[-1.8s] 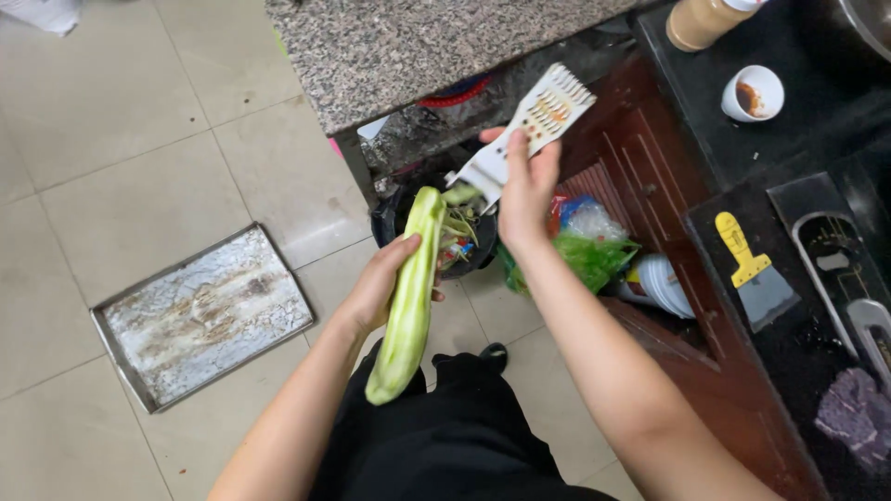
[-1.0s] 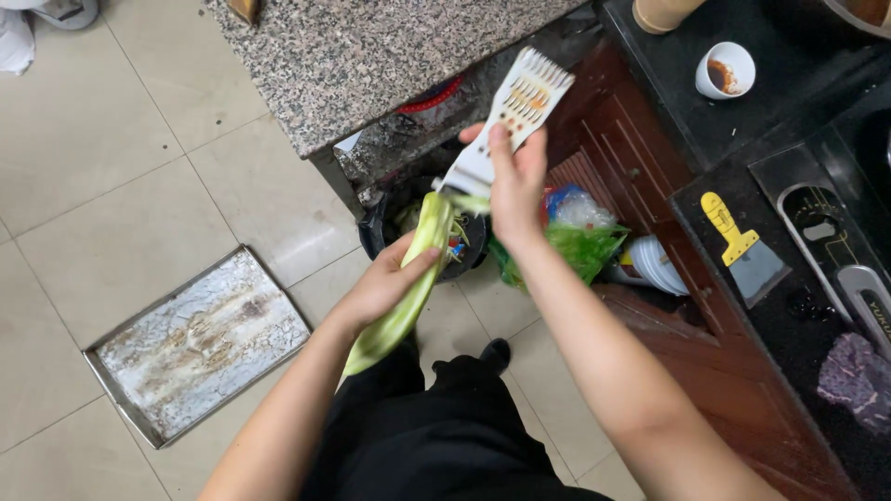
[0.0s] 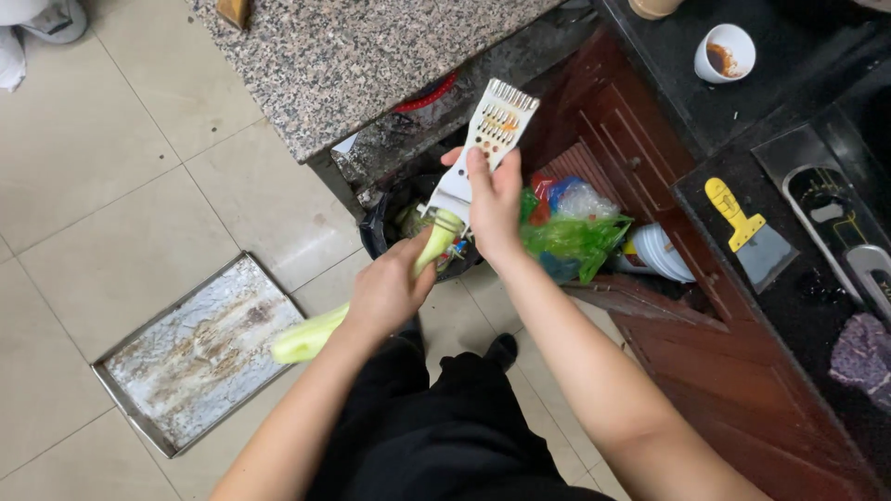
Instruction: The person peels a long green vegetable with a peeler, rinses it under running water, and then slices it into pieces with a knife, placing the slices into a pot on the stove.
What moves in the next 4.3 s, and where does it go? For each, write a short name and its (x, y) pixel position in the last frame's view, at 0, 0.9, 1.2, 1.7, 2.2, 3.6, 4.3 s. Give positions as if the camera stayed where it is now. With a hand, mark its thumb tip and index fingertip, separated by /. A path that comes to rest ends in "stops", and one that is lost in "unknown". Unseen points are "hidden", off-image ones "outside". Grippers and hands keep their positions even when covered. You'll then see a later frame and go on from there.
long peeled green gourd: (334, 323) (407, 288) (405, 284) (410, 283) (369, 271) (674, 336) (767, 406)
white peeler-grater: (483, 153) (539, 140) (528, 134) (514, 131) (481, 188) (832, 347) hidden
left hand: (431, 267)/(428, 224) (432, 251)/(445, 242) (427, 235)/(440, 241) (405, 199)/(445, 236) (333, 176)/(378, 184) (696, 266)/(724, 277) (829, 342)/(820, 351)
right hand: (475, 150)/(477, 139) (538, 131)/(540, 132) (519, 134)/(525, 127) (507, 123)/(510, 116) (470, 199)/(473, 187) (848, 340)/(839, 341) (865, 444)/(871, 439)

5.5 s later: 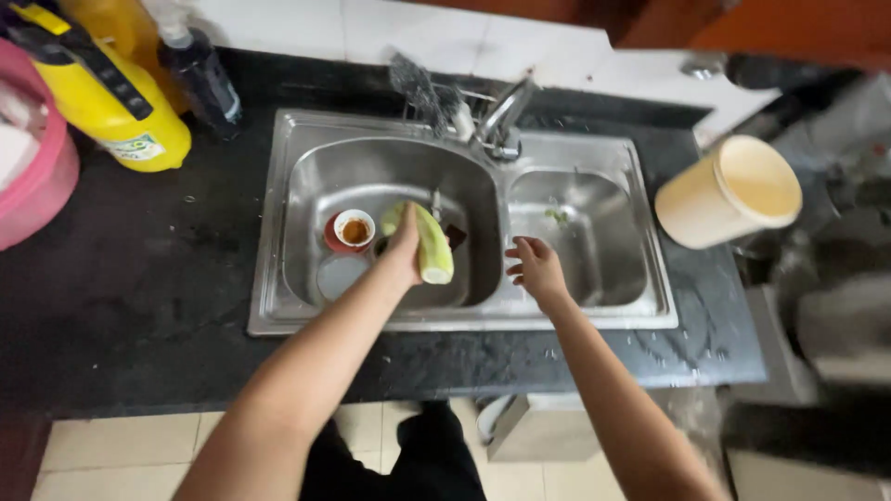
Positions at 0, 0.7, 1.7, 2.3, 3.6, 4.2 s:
long peeled green gourd: (430, 242) (532, 34) (544, 18) outside (555, 2) (531, 78)
chrome faucet handle: (507, 149) (662, 91) outside outside (706, 23) hidden
left hand: (413, 202)/(439, 222) (558, 23)/(529, 41) (527, 3)/(540, 23) outside outside (547, 76)/(539, 65)
right hand: (520, 242)/(514, 240) (652, 100)/(658, 101) outside outside (715, 23)/(693, 42) (566, 42)/(540, 52)

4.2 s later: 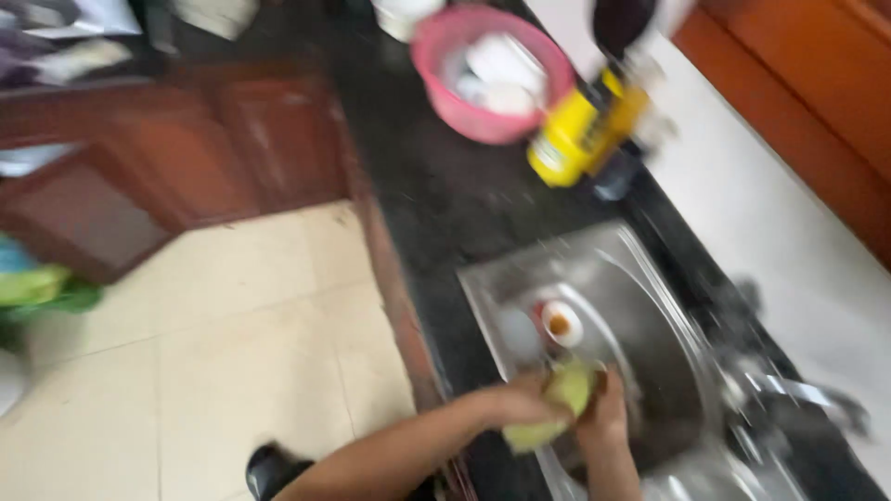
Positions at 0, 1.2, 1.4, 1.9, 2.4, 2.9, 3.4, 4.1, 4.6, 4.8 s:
long peeled green gourd: (554, 404) outside outside outside outside outside outside outside (261, 491) (274, 479)
left hand: (569, 418)/(569, 390) outside outside outside outside outside outside outside outside outside
right hand: (609, 370)/(580, 361) outside outside outside outside outside outside outside outside outside

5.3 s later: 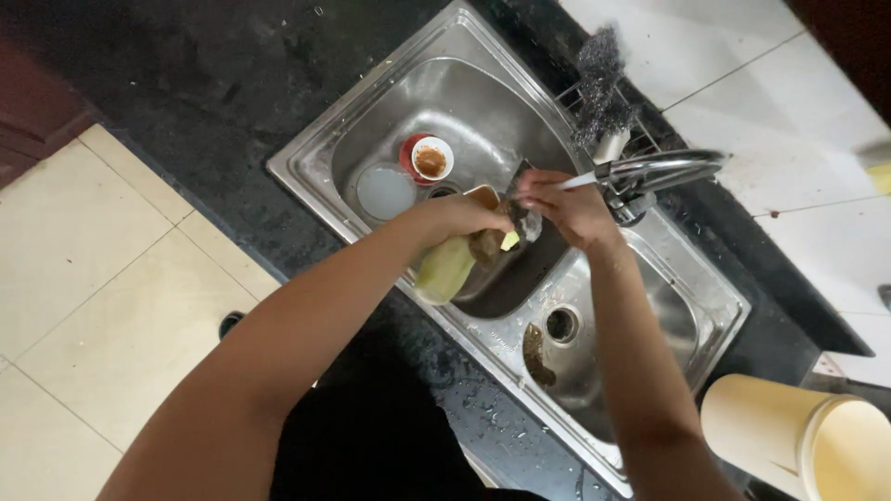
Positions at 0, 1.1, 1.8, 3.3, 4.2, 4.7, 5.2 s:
long peeled green gourd: (452, 260) (409, 232) (424, 217) (385, 283) outside outside outside
wooden-handled knife: (510, 216) (509, 202) (504, 223) (461, 226) outside outside hidden
left hand: (511, 230)/(502, 237) (449, 238)/(448, 212) (464, 226)/(468, 193) (441, 295)/(429, 271) outside outside outside
right hand: (542, 187)/(533, 175) (518, 229)/(510, 197) (543, 234)/(537, 221) (503, 224)/(484, 233) outside outside outside

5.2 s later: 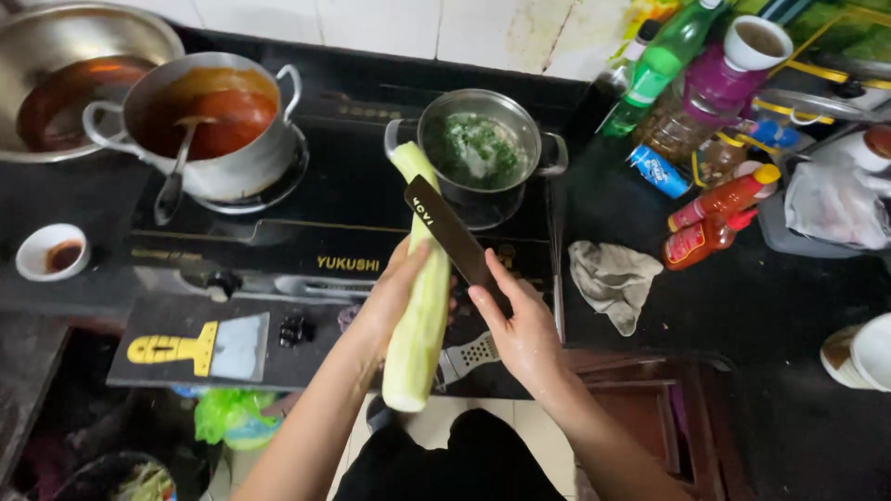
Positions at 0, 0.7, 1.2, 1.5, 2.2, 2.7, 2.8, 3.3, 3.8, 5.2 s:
long peeled green gourd: (426, 278) (411, 255) (389, 219) (402, 217) (408, 226) (393, 203) (394, 201) (390, 204) (396, 211) (422, 196)
wooden-handled knife: (457, 248) (453, 163) (461, 157) (457, 187) (470, 102) (469, 98) (472, 96) (454, 149) (456, 132) (445, 164)
left hand: (426, 253)/(439, 237) (432, 237)/(423, 203) (399, 194)/(403, 180) (412, 202)/(411, 164) (415, 203)/(433, 178) (403, 150)/(418, 160) (400, 145)/(418, 153) (406, 165)/(424, 151) (413, 168)/(435, 166) (428, 162)/(415, 133)
right hand: (475, 294)/(492, 251) (447, 139)/(455, 136) (453, 135)/(459, 125) (456, 178)/(450, 166) (467, 73)/(461, 95) (458, 54)/(447, 78) (462, 56)/(448, 82) (458, 130)/(449, 159) (455, 104)/(446, 121) (433, 162)/(444, 137)

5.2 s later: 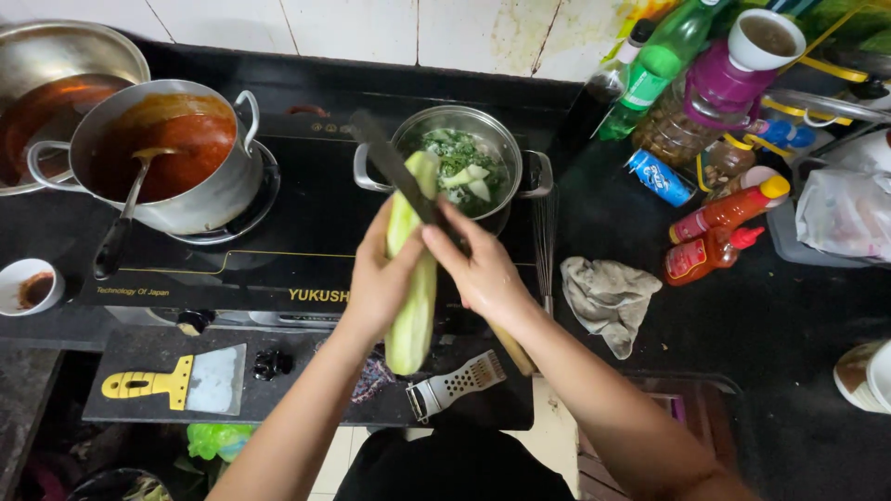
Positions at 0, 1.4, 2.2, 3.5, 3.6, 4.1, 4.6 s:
long peeled green gourd: (415, 264) (415, 286) (412, 274) (408, 250) (403, 246) (408, 258) (404, 237)
wooden-handled knife: (439, 230) (471, 229) (450, 217) (473, 164) (465, 179) (452, 193) (473, 242)
left hand: (420, 231)/(403, 193) (419, 230)/(430, 224) (409, 207)/(429, 213) (394, 195)/(439, 203) (388, 190)/(432, 201) (429, 225)/(437, 199) (404, 196)/(424, 196)
right hand: (425, 233)/(435, 197) (451, 163)/(440, 176) (435, 197)/(438, 188) (467, 123)/(451, 164) (462, 145)/(450, 182) (442, 163)/(435, 181) (445, 199)/(437, 191)

